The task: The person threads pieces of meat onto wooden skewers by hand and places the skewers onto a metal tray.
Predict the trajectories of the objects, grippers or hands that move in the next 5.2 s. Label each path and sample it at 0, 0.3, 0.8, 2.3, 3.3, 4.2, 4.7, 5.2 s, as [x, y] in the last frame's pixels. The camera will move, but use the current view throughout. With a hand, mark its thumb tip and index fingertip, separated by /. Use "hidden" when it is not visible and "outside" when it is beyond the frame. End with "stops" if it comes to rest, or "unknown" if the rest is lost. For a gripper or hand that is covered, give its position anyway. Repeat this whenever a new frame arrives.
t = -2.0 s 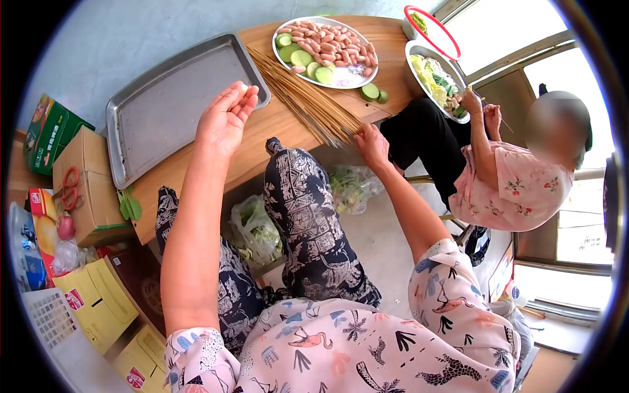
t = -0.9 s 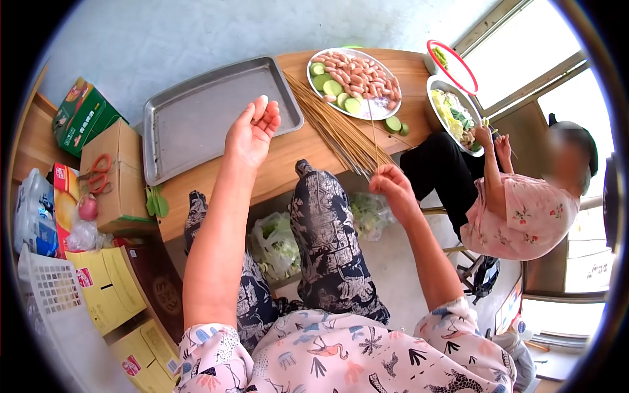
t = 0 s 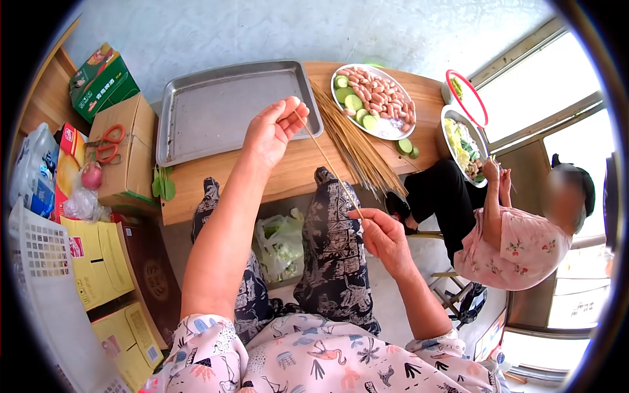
wooden skewer: [329, 162] [330, 163] [332, 163] [314, 122] [289, 117] [308, 164] [307, 165] [304, 166]
small pink sausage: [292, 103] [295, 104] [300, 104] [311, 100] [296, 96] [324, 147] stops
right hand: [366, 219]/[352, 216] [366, 222]/[354, 218] [367, 221]/[355, 217] [332, 164]/[318, 161] [351, 110]/[354, 112] [360, 102]/[350, 96] [359, 102]/[349, 98] [356, 104]/[344, 100]

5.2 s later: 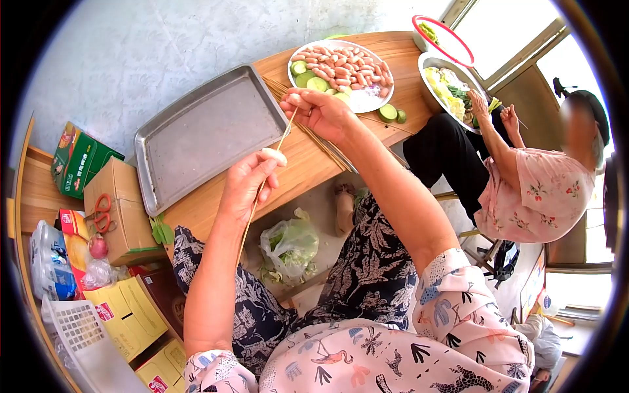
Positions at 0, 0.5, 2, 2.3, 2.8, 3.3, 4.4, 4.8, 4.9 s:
wooden skewer: [261, 185] [261, 186] [260, 174] [259, 175] [248, 161] [259, 151] [249, 178] [256, 177] [257, 177]
small pink sausage: [274, 156] [273, 155] [268, 150] [267, 148] [248, 140] [262, 137] [262, 153] [268, 153] [268, 153]
small pink sausage: [297, 101] [293, 105] [274, 134] [272, 135] [250, 127] [265, 124] [267, 141] [274, 141] [274, 141]
left hand: [273, 159]/[281, 162] [274, 158]/[281, 162] [266, 151]/[272, 155] [266, 150]/[268, 156] [248, 145]/[253, 144] [260, 143]/[268, 145] [261, 160]/[267, 160] [269, 158]/[274, 155] [268, 158]/[273, 156]
right hand: [304, 92]/[290, 92] [301, 97]/[292, 94] [274, 126]/[268, 121] [271, 128]/[267, 122] [346, 101]/[346, 96] [330, 81]/[337, 71] [305, 93]/[300, 98] [304, 94]/[293, 88] [302, 93]/[293, 88]

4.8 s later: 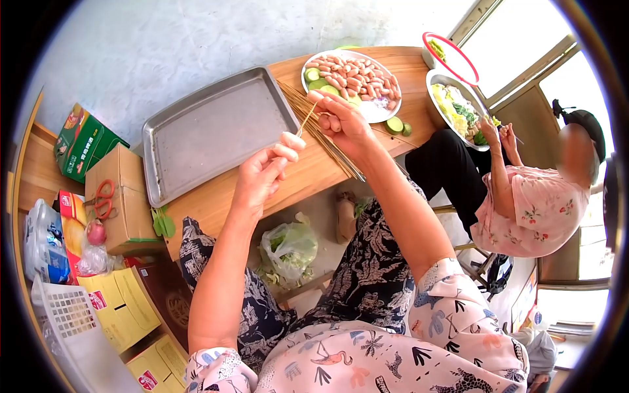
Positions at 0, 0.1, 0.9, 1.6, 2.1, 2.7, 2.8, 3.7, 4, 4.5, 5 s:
small pink sausage: [316, 97] [316, 97] [314, 99] [313, 102] [312, 105] [311, 110] [311, 111] [299, 128] [294, 132] [292, 128] [300, 137]
small pink sausage: [325, 122] [326, 122] [325, 121] [325, 123] [324, 126] [325, 132] [325, 132] [314, 146] [310, 150] [333, 123] [319, 110]
right hand: [324, 99]/[313, 93] [323, 99]/[313, 93] [319, 99]/[312, 96] [317, 102]/[311, 100] [316, 105]/[310, 104] [314, 114]/[307, 110] [314, 114]/[307, 111] [305, 128]/[307, 132] [299, 133]/[303, 135] [341, 108]/[326, 114] [322, 105]/[314, 107]

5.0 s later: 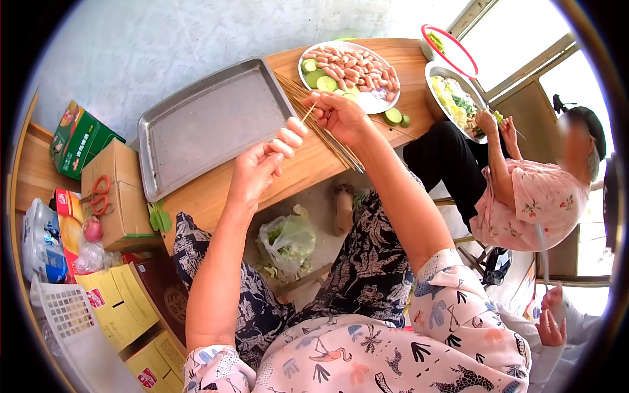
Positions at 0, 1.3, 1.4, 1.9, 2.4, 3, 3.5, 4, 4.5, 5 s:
small pink sausage: [282, 148] [280, 148] [281, 148] [278, 147] [278, 142] [280, 138] [275, 140] [275, 136] [279, 131] [281, 137]
small pink sausage: [290, 138] [287, 139] [289, 138] [286, 136] [283, 131] [284, 127] [279, 127] [278, 121] [282, 119] [284, 126]
small pink sausage: [297, 127] [294, 127] [295, 126] [292, 124] [287, 119] [290, 113] [286, 110] [283, 106] [285, 108] [286, 113]
small pink sausage: [316, 100] [309, 104] [310, 103] [299, 111] [295, 104] [297, 101] [290, 100] [285, 95] [288, 96] [292, 103]
left hand: [282, 154]/[284, 151] [279, 153]/[283, 152] [281, 153]/[284, 152] [279, 152]/[283, 152] [273, 148]/[279, 149] [276, 145]/[282, 146] [273, 146]/[278, 146] [272, 143]/[277, 145] [274, 142]/[282, 143] [277, 152]/[283, 153]
right hand: [319, 95]/[311, 97] [316, 92]/[303, 96] [321, 91]/[302, 96] [306, 100]/[305, 117] [285, 115]/[299, 119] [290, 107]/[302, 112] [274, 126]/[271, 121] [271, 127]/[263, 128] [269, 129]/[267, 136] [287, 109]/[277, 112]

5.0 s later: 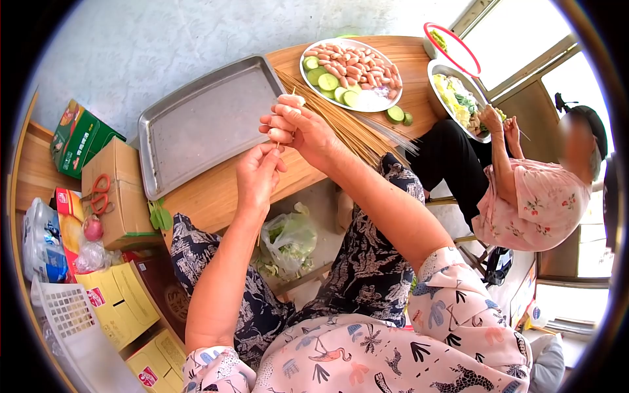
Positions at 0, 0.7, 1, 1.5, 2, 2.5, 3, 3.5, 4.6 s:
wooden skewer: [272, 164] [274, 163] [271, 162] [274, 161] [291, 145] [174, 138] [161, 179] [153, 182] [156, 182]
small pink sausage: [280, 136] [281, 134] [277, 134] [279, 130] [310, 106] [184, 93] [158, 159] stops
small pink sausage: [283, 124] [284, 122] [280, 122] [281, 118] [316, 97] [187, 82] [158, 154] stops
small pink sausage: [286, 111] [287, 109] [284, 110] [285, 107] [321, 89] [191, 71] [158, 147] stops
small pink sausage: [292, 100] [293, 97] [287, 96] [289, 95] [325, 79] [195, 61] [158, 142] stops
left hand: [276, 150]/[282, 151] [278, 149]/[284, 149] [274, 149]/[280, 148] [276, 149]/[282, 146] [285, 160]/[291, 159] [174, 156]/[181, 151] [165, 186]/[168, 185] [154, 196]/[150, 196] [253, 119]/[257, 116]
right hand: [286, 107]/[276, 110] [288, 106]/[280, 104] [278, 115]/[268, 117] [281, 114]/[275, 114] [308, 92]/[309, 86] [308, 92]/[299, 96] [295, 103]/[284, 108] [296, 107]/[285, 111] [337, 121]/[337, 122]

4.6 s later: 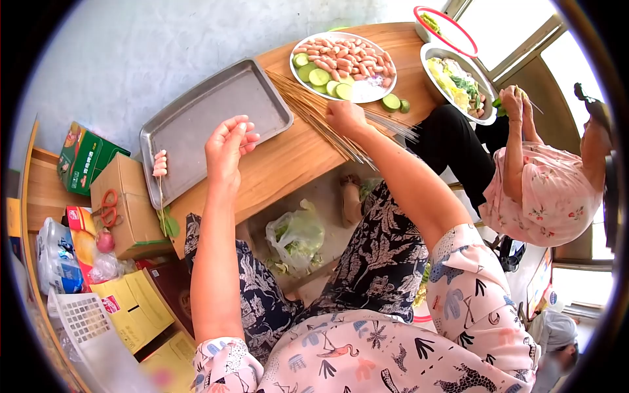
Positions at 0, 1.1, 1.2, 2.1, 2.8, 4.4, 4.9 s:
wooden skewer: hidden [250, 144] [244, 145] [253, 146] [261, 179] [256, 186] [256, 184]
small pink sausage: hidden hidden hidden hidden [297, 93] [284, 105] [281, 100]
left hand: [241, 124]/[246, 120] [229, 121]/[239, 119] [223, 120]/[233, 118] [240, 119]/[251, 118] [276, 134]/[286, 136] [274, 137]/[282, 141] [270, 134]/[279, 138]
right hand: [330, 115]/[330, 116] [264, 141]/[270, 143] [287, 109]/[292, 109] [351, 72]/[351, 70] [300, 84]/[288, 82] [281, 97]/[269, 100] [286, 87]/[266, 97]

